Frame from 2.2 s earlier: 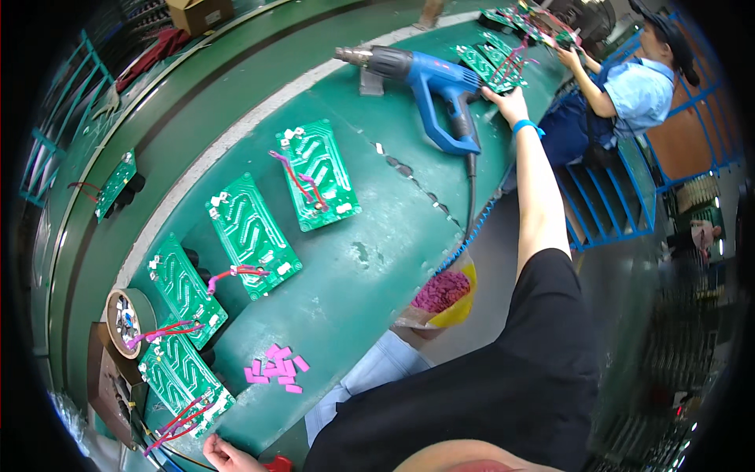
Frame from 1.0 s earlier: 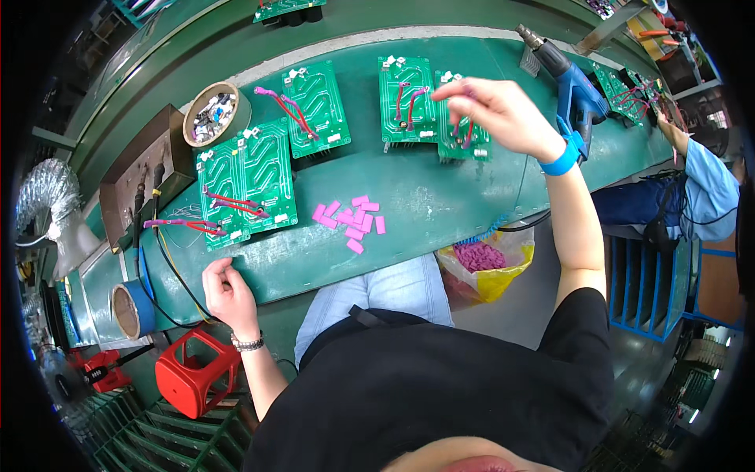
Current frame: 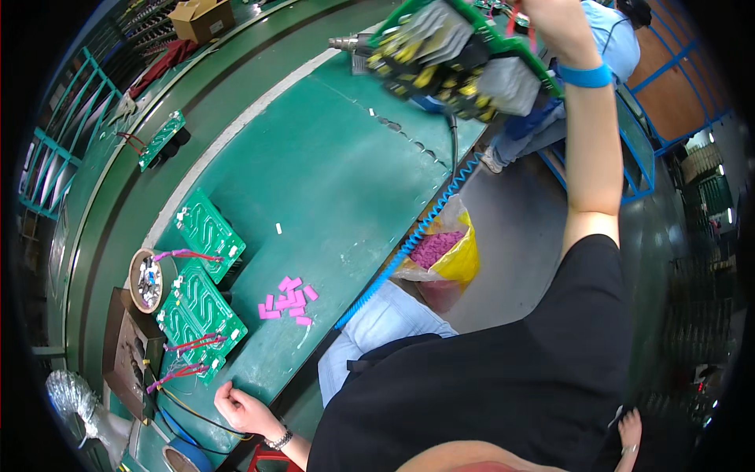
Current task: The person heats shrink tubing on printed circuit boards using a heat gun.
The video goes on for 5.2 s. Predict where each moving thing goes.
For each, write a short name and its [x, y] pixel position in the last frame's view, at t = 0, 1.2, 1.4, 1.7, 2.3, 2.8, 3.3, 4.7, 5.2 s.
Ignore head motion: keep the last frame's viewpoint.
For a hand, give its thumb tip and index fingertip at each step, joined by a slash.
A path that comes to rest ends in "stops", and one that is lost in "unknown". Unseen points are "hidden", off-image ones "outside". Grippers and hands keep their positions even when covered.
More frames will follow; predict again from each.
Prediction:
green circuit board with red wires: [510, 73] [476, 64] [477, 52] stops
green circuit board with red wires: [427, 41] [461, 55] [466, 46] stops
green circuit board with red wires: [163, 139] [163, 139] [163, 139] [163, 139] [163, 139] [179, 119] [247, 79] [285, 175] [285, 175]
left hand: [229, 393]/[228, 387] [228, 405]/[225, 399] [231, 405]/[230, 399] [236, 399]/[235, 394] [236, 398]/[236, 392] [237, 399]/[236, 393] [234, 394]/[234, 388] [223, 350]/[197, 357] [224, 369]/[196, 366]
right hand: outside [466, 80]/[488, 64] [477, 72]/[493, 59] [480, 62]/[495, 52] [221, 101]/[219, 111] [204, 103]/[205, 107] [272, 59]/[276, 61] [316, 216]/[307, 205] [237, 242]/[245, 233]

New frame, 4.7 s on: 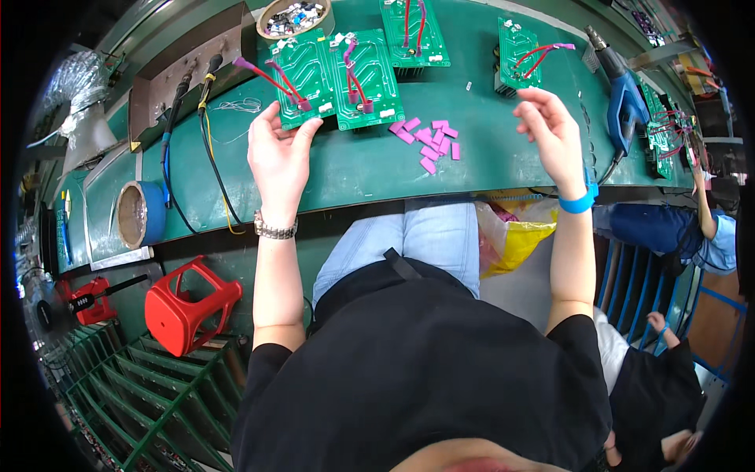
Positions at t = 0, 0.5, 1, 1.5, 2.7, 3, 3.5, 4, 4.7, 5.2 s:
green circuit board with red wires: [413, 32] [413, 32] [394, 31] [640, 175] [663, 152] [658, 159] stops
pink shrink tubing piece: hidden hidden hidden hidden hidden hidden [458, 132] [450, 131] [585, 68] [554, 51]
left hand: [315, 123]/[275, 109] [299, 139]/[266, 115] [277, 158]/[263, 138] [268, 161]/[260, 144] [280, 165]/[266, 148] [285, 152]/[263, 127] [305, 104]/[282, 72] [304, 119]/[268, 82] [532, 47]/[530, 42] [540, 60]/[536, 53]
right hand: [528, 109]/[523, 95] [441, 58]/[441, 61] [394, 20]/[402, 22] [692, 185]/[681, 172] [664, 174]/[665, 176] [597, 146]/[601, 135] [464, 140]/[467, 131] [466, 136]/[471, 121] [582, 72]/[585, 67] [565, 60]/[563, 52]

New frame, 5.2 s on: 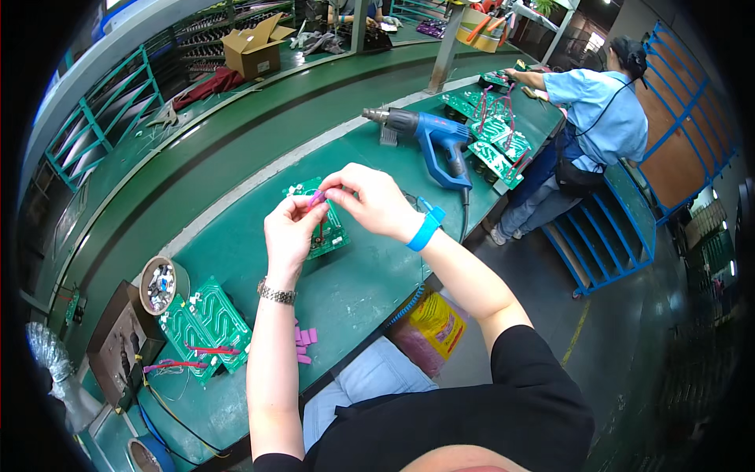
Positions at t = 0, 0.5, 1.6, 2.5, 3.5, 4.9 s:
pink shrink tubing piece: [319, 197] [316, 188] [318, 224] [317, 233] stops
pink shrink tubing piece: hidden hidden hidden hidden [298, 201] [300, 228]
left hand: [323, 204]/[318, 200] [327, 196]/[322, 190] [308, 204]/[307, 190] [283, 208]/[281, 205] [303, 204]/[299, 193] [302, 232]/[295, 230]
right hand: [334, 193]/[329, 186] [334, 182]/[329, 175] [321, 239]/[326, 230] [314, 302]/[315, 291] [305, 186]/[300, 176] [352, 219]/[351, 211]

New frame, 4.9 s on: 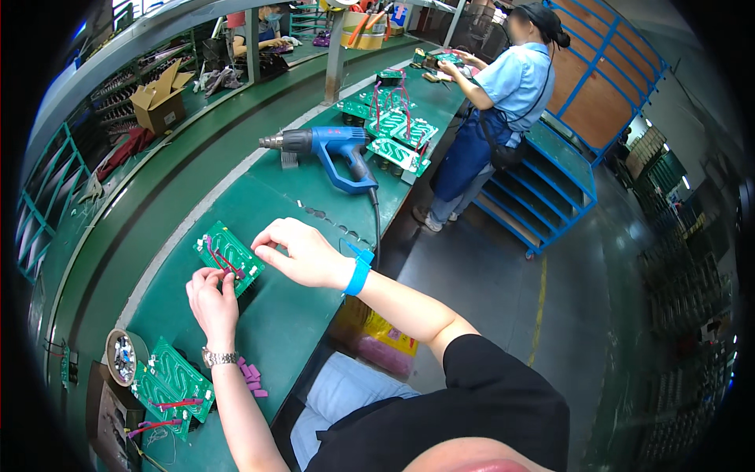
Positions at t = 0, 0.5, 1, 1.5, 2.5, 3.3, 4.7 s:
blue heat gun: [330, 144] [330, 144] [330, 144] [330, 144] [336, 130] [298, 256] [227, 338]
left hand: [229, 276]/[223, 276] [225, 271]/[219, 266] [234, 278]/[230, 274] [223, 277]/[207, 260] [263, 356]/[244, 340] [233, 435]/[224, 427] [226, 446]/[217, 438]
right hand: [263, 253]/[261, 245] [255, 279]/[254, 258] [282, 259]/[283, 235] [371, 161]/[389, 151] [356, 148]/[362, 151] [398, 243]/[392, 226] [354, 292]/[356, 278]

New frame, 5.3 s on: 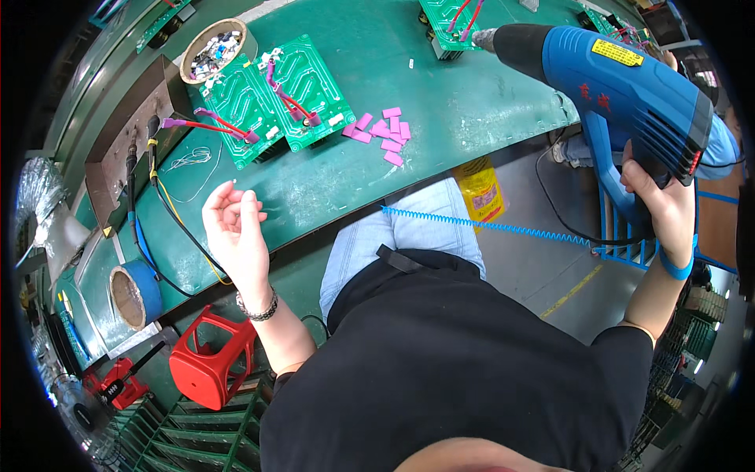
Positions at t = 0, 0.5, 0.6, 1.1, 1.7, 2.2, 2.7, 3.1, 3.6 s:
green circuit board with red wires: [307, 92] [307, 92] [307, 92] [307, 92] [330, 80] [391, 14] [365, 2] stops
green circuit board with red wires: [243, 111] [243, 111] [243, 111] [247, 108] [265, 99] [331, 21] [325, 28] stops
blue heat gun: [616, 85] [613, 85] [616, 82] [603, 81] [610, 88] [601, 92] [561, 61] [564, 61] [570, 65]
left hand: [249, 195]/[230, 180] [246, 174]/[235, 159] [246, 172]/[234, 158] [241, 162]/[231, 149] [263, 152]/[251, 140] [322, 51]/[310, 45] [315, 60]/[307, 54] [320, 62]/[309, 57] [302, 60]/[291, 54]
right hand: [627, 165]/[629, 150] [620, 162]/[620, 152] [621, 163]/[621, 150] [617, 166]/[619, 155] [613, 168]/[617, 154] [607, 171]/[612, 158] [579, 150]/[582, 133] [580, 150]/[583, 128] [578, 157]/[584, 132]

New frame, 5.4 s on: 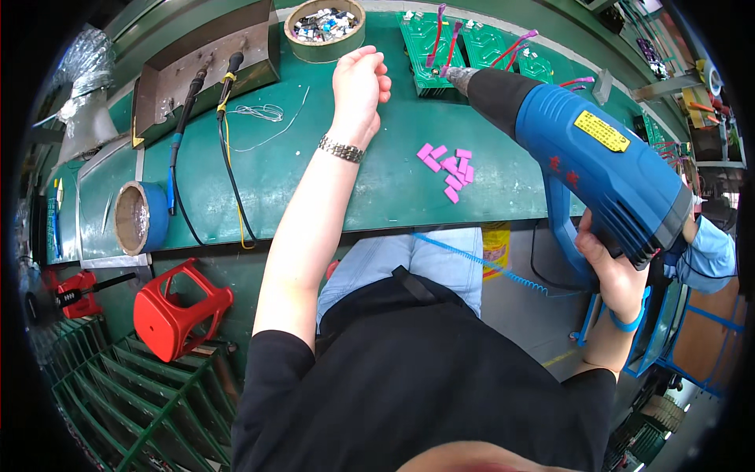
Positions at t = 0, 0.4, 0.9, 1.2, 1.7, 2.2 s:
left hand: [381, 54]/[376, 49] [348, 39]/[339, 34] [322, 35]/[312, 31] stops

